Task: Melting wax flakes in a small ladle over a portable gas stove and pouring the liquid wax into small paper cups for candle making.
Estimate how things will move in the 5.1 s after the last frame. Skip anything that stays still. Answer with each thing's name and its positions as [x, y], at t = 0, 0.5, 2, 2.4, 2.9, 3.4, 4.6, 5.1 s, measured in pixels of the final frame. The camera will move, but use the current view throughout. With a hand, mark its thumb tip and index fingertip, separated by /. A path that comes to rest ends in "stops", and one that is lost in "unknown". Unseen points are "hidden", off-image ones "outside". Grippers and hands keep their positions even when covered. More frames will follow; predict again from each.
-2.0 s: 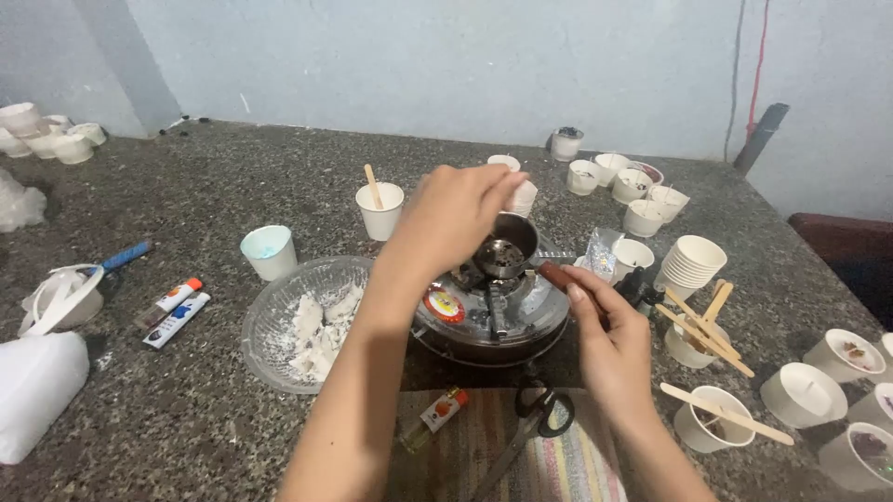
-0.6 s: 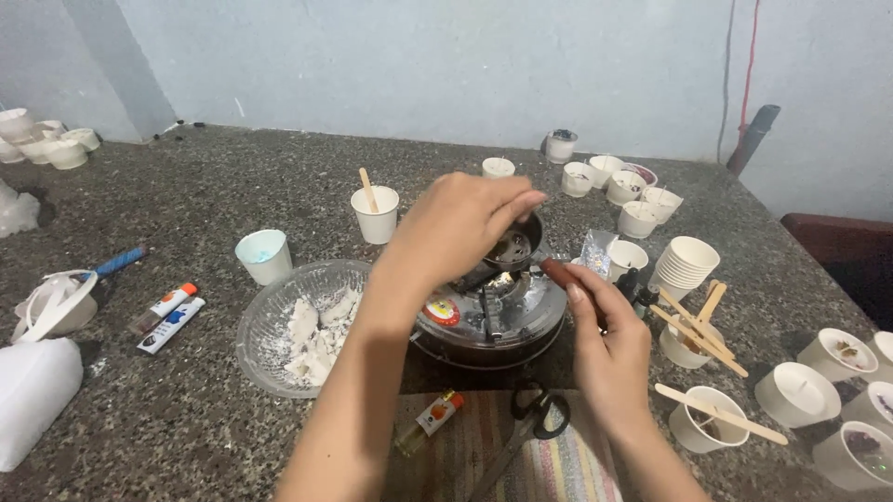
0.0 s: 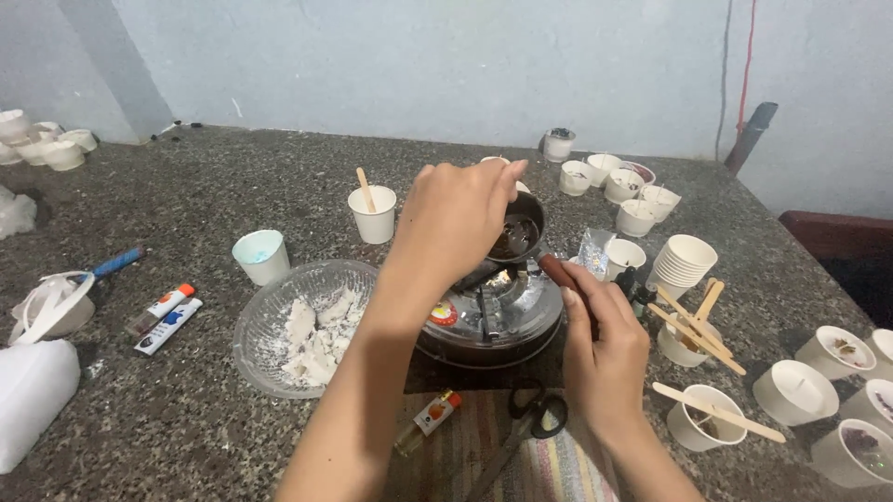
small black ladle pot with wooden handle: [515, 230] [508, 234] [504, 236] stops
metal spoon: [512, 231] [501, 233] [497, 235] [485, 241] [489, 233] [495, 225] [491, 230] [486, 241]
left hand: [521, 167]/[503, 204] [510, 165]/[513, 188] [500, 161]/[506, 196] [505, 181]/[508, 219] [499, 164]/[500, 201] [495, 148]/[501, 181] [504, 164]/[499, 192] [515, 185]/[508, 223]

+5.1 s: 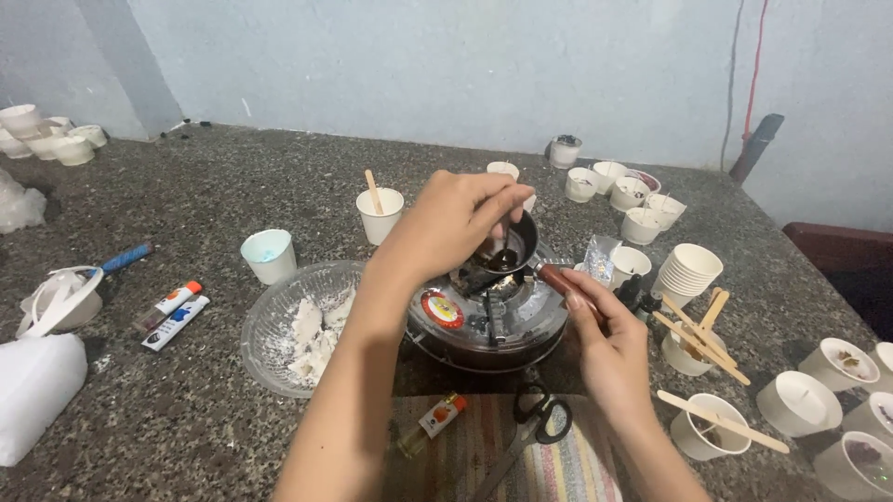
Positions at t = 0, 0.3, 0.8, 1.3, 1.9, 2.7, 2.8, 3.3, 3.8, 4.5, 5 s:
small black ladle pot with wooden handle: [507, 243] [508, 241] [505, 240] [503, 247] [500, 248] [497, 264] stops
metal spoon: [495, 245] [501, 239] [498, 237] [492, 248] [493, 249] [483, 259] stops
paper cup with wick and wooden stick across it: [709, 428] [709, 428] [709, 428] [709, 428] [709, 428] [709, 428] [709, 428] [708, 429] [681, 426] [655, 407] [643, 383]
left hand: [526, 191]/[517, 229] [518, 179]/[513, 212] [511, 175]/[503, 215] [516, 188]/[505, 227] [523, 188]/[494, 219] [506, 204]/[493, 227] [509, 205]/[491, 232] [509, 208]/[484, 243] [509, 208]/[484, 244] [501, 208]/[495, 237] [500, 208]/[496, 233]
right hand: [574, 300]/[563, 272] [574, 300]/[564, 271] [572, 300]/[562, 270] [569, 301]/[558, 273] [566, 299]/[555, 275] [556, 331]/[573, 294] [621, 341]/[624, 290] [729, 460]/[683, 364] [691, 456]/[651, 387] [653, 429]/[646, 378] [640, 400]/[641, 345]

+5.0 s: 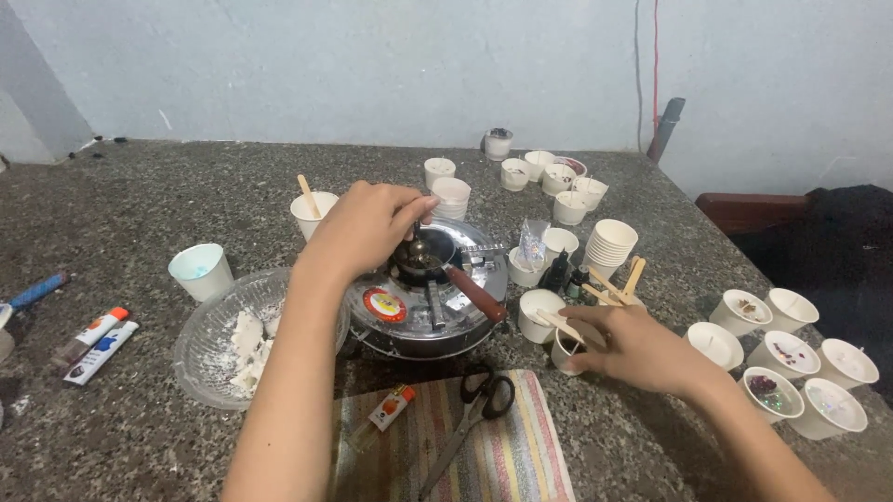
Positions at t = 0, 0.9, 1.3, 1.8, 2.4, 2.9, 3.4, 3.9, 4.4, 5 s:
small black ladle pot with wooden handle: [426, 254] [426, 254] [426, 254] [426, 254] [435, 241] [559, 235] [599, 270] [604, 279] stops
metal spoon: [417, 248] [418, 249] [417, 251] [418, 250] [427, 232] [547, 230] [596, 271] [601, 278] [604, 283] [603, 290]
left hand: [424, 201]/[425, 225] [430, 198]/[407, 236] [429, 197]/[408, 236] [426, 198]/[426, 228] [438, 182]/[443, 205] [520, 206]/[537, 201] [581, 264]/[595, 264] [578, 272]/[592, 269] [589, 282]/[596, 276] [592, 286]/[605, 278]
right hand: [570, 365]/[570, 316] [580, 338]/[565, 313] [585, 344]/[570, 320] [473, 321]/[482, 296] [495, 296]/[487, 282] [638, 301]/[625, 268] [677, 330]/[662, 300] [683, 341]/[663, 309] stops

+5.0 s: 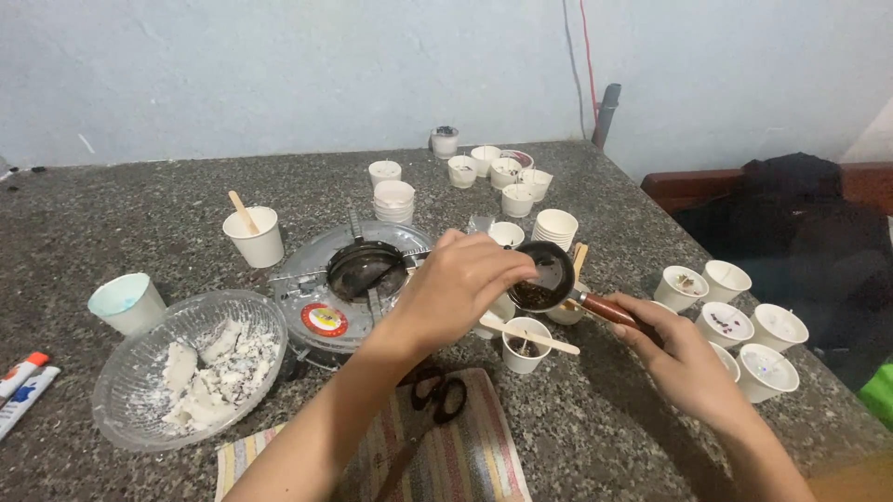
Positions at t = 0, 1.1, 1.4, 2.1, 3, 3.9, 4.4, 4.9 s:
small black ladle pot with wooden handle: [541, 276] [540, 278] [539, 282] [541, 282] [542, 293] stops
metal spoon: [536, 282] [535, 290] [534, 292] [533, 298] [531, 305] [531, 314] [528, 320] hidden
left hand: [524, 278]/[538, 269] [540, 283]/[536, 280] [535, 272]/[521, 282] [534, 293]/[530, 292] [528, 295]/[533, 291] [540, 306]/[542, 302] [541, 315]/[540, 309] [538, 312]/[535, 309]
right hand: [619, 327]/[605, 295] [620, 327]/[608, 296] [614, 329]/[600, 298] [619, 327]/[609, 296] [622, 341]/[605, 304] [625, 348]/[609, 305] stops

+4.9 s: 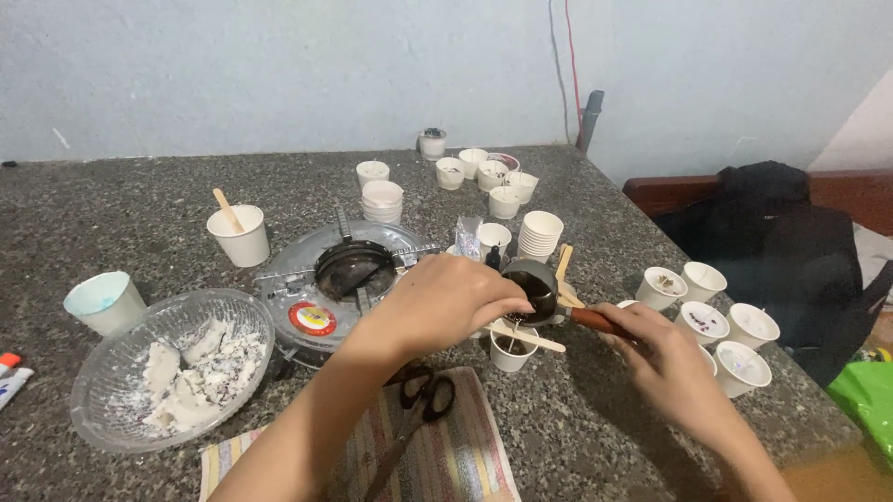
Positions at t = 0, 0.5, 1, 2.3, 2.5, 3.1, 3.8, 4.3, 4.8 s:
left hand: [527, 308]/[524, 306] [529, 311]/[527, 310] [529, 313]/[522, 314] [524, 310]/[526, 306] [522, 310]/[518, 307] [522, 309]/[511, 314] [524, 314]/[514, 316] [524, 313]/[512, 315] [522, 314]/[495, 319]

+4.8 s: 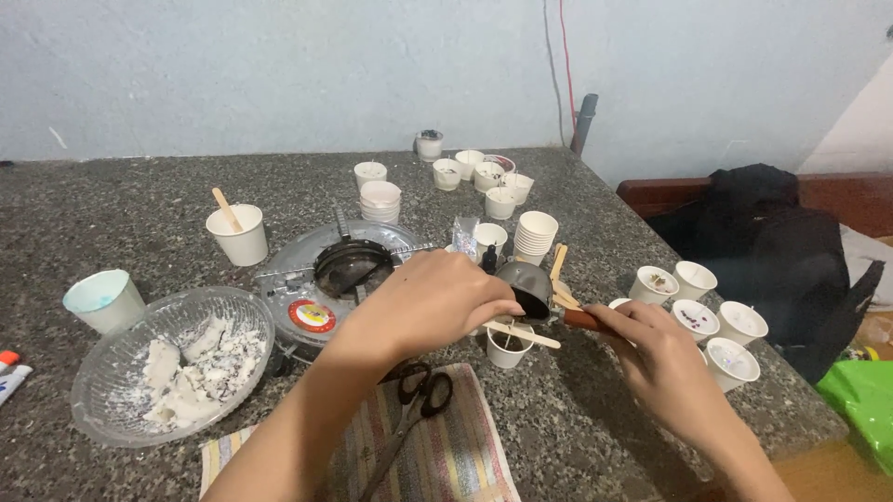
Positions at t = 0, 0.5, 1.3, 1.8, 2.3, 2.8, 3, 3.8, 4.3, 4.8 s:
small black ladle pot with wooden handle: [525, 291] [527, 291] [477, 239] [357, 260] stops
metal spoon: hidden hidden [452, 226] [345, 246] stops
paper cup with wick and wooden stick across it: [508, 343] [508, 343] [508, 343] [508, 343] [508, 343] [509, 339] [509, 341] [506, 355] stops
left hand: [518, 311]/[493, 316] [524, 299]/[511, 299] [420, 195]/[437, 205] [342, 194]/[317, 241] [327, 200]/[300, 244] [331, 206]/[316, 236] [329, 206]/[315, 238] [328, 206]/[306, 248] stops
right hand: [609, 343]/[589, 305] [609, 344]/[590, 302] [544, 288]/[523, 259] [398, 293]/[380, 288] [516, 308]/[520, 270] [507, 358]/[507, 300] [511, 360]/[508, 312] [486, 382]/[496, 324] [484, 390]/[491, 321] [474, 395]/[490, 312]

